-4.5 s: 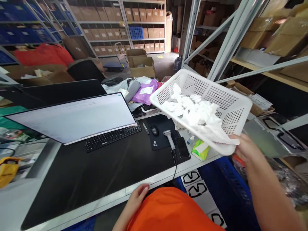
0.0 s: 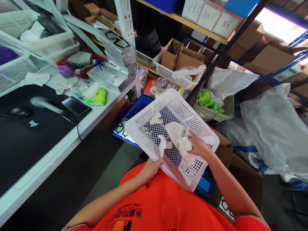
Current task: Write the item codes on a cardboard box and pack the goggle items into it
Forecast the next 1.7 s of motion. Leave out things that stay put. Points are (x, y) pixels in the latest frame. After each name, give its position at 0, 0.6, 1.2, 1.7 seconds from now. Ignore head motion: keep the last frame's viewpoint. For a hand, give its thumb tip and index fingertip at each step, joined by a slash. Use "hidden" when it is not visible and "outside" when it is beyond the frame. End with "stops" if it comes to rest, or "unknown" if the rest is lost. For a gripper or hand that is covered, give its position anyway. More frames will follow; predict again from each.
white perforated plastic basket: (171, 137) (167, 137) (163, 137) (161, 137)
bunch of crumpled white tissues: (177, 140) (185, 142) (160, 141) (151, 141)
right hand: (191, 152)/(189, 145) (192, 150)/(187, 134) (162, 151)/(162, 149) (152, 141)/(151, 136)

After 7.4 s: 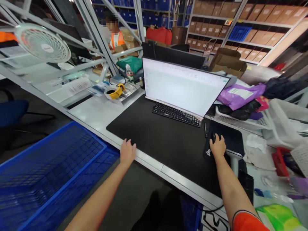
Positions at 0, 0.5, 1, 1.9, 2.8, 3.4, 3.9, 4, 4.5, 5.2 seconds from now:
black computer mouse: (214, 138) (206, 138) (203, 137) (204, 136) (211, 133) stops
left hand: (134, 145)/(130, 141) (136, 138)/(133, 134) stops

